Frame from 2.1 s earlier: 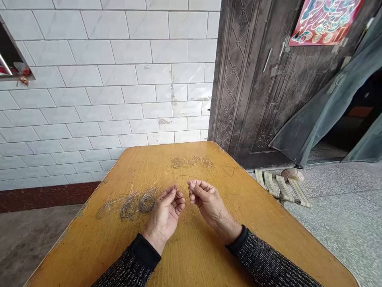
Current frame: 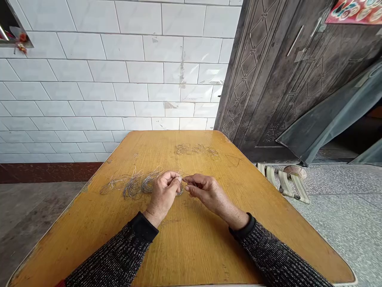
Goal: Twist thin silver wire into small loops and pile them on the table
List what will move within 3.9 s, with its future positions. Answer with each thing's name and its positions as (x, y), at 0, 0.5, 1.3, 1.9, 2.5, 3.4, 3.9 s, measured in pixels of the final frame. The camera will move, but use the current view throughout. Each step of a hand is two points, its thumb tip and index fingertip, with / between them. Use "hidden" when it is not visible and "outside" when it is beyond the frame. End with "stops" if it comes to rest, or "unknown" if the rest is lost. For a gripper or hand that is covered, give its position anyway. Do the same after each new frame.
thin silver wire strand: (183, 179) (185, 177) (197, 198) (195, 199) (193, 201) (197, 207) (193, 198)
left hand: (181, 178)/(181, 182) (181, 178)/(180, 182) (192, 196)/(192, 202) (193, 196)/(191, 200) (194, 200)/(190, 203) (195, 205)/(192, 209) (193, 197)/(190, 200)
right hand: (186, 187)/(181, 183) (194, 187)/(190, 183) (203, 174)/(195, 165) (201, 183)/(193, 182) (197, 188)/(195, 189) (193, 193)/(188, 190) (192, 180)/(188, 167)

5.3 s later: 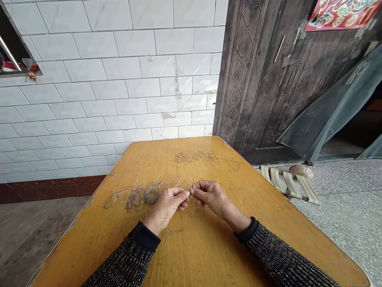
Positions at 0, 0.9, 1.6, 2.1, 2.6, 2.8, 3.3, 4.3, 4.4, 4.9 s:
thin silver wire strand: (192, 188) (187, 182) (191, 184) (189, 186) (188, 187) (188, 189) (189, 190) (197, 208) stops
left hand: (191, 192)/(190, 196) (181, 184)/(182, 185) (188, 188)/(188, 188) (191, 192)/(188, 193) (188, 189)/(184, 191) (188, 190)/(184, 191) (190, 192)/(185, 192) (197, 208)/(194, 204) (197, 207)/(193, 200) (200, 206)/(193, 200)

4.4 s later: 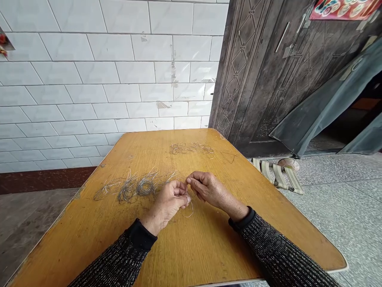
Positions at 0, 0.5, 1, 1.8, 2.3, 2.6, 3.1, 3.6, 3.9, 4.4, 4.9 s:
thin silver wire strand: (190, 199) (193, 199) (193, 196) (176, 181) (177, 181) (177, 178) (179, 175) (178, 176) (184, 179) (189, 188) (189, 193)
left hand: (191, 199)/(187, 192) (194, 198)/(187, 191) (194, 195)/(192, 192) (179, 182)/(175, 179) (180, 184)/(175, 180) (179, 180)/(174, 177) (176, 174)/(171, 170) (176, 176)/(171, 172) (180, 180)/(175, 174) (185, 184)/(187, 186) (186, 189)/(184, 188)
right hand: (187, 180)/(190, 190) (189, 177)/(192, 187) (192, 171)/(194, 181) (175, 197)/(178, 203) (178, 196)/(181, 201) (175, 192)/(180, 204) (179, 186)/(185, 197) (178, 188)/(185, 199) (189, 173)/(189, 183) (189, 173)/(193, 184) (186, 176)/(192, 190)

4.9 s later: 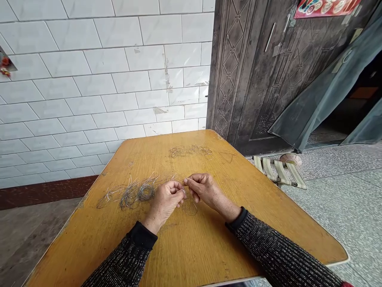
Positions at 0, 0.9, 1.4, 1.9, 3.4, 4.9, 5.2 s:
thin silver wire strand: (188, 196) (188, 198) (189, 196) (190, 195) (178, 183) hidden hidden
left hand: (185, 192)/(184, 191) (183, 194)/(181, 192) (187, 193)/(185, 194) (189, 194)/(187, 200) (172, 180)/(173, 177) (194, 215)/(193, 220) (198, 219)/(197, 225)
right hand: (184, 180)/(191, 192) (183, 182)/(189, 194) (184, 180)/(191, 191) (184, 179)/(190, 189) (181, 182)/(185, 191) (187, 171)/(190, 176) (192, 178)/(193, 185)

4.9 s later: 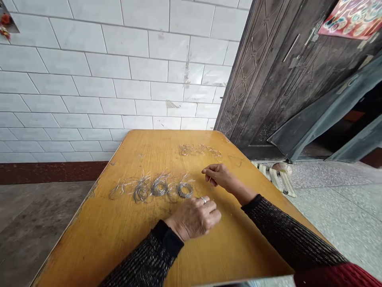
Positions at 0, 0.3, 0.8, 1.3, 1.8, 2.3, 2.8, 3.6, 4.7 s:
thin silver wire strand: hidden hidden hidden hidden (193, 188) (203, 168) (201, 181) (200, 166) (205, 173)
left hand: (213, 215)/(211, 220) (217, 220)/(215, 224) (190, 187)/(196, 190) (180, 182)/(188, 184) (179, 183)/(189, 183) (184, 186)/(195, 185) (201, 180)/(199, 179) (196, 181)/(196, 182) (202, 183)/(202, 184)
right hand: (202, 170)/(204, 175) (206, 178)/(206, 184) (193, 196)/(190, 195) (194, 196)/(194, 197) (197, 194)/(199, 196) (211, 174)/(210, 178) (210, 185)/(204, 187) (212, 178)/(212, 184) (212, 184)/(209, 188)

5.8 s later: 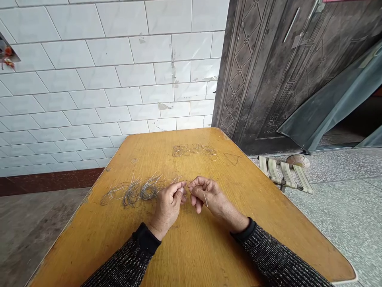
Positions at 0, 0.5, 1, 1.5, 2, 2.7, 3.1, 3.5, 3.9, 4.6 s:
thin silver wire strand: (190, 184) (191, 185) (190, 181) (188, 182) (188, 182) (183, 178) (183, 181) (184, 182) (185, 186) (195, 213)
left hand: (184, 189)/(187, 184) (185, 189)/(189, 186) (185, 188)/(185, 187) (184, 188)/(186, 191) (185, 188)/(184, 193) (178, 183)/(179, 188) (179, 185)/(179, 191) (177, 184)/(176, 189) (182, 189)/(180, 195) (195, 211)/(195, 215)
right hand: (189, 187)/(191, 191) (189, 193)/(191, 193) (190, 190)/(194, 191) (189, 194)/(192, 194) (189, 192)/(192, 193) (182, 198)/(185, 199) (183, 197)/(186, 198) (192, 190)/(189, 181) (194, 194)/(193, 196) (198, 188)/(190, 188)

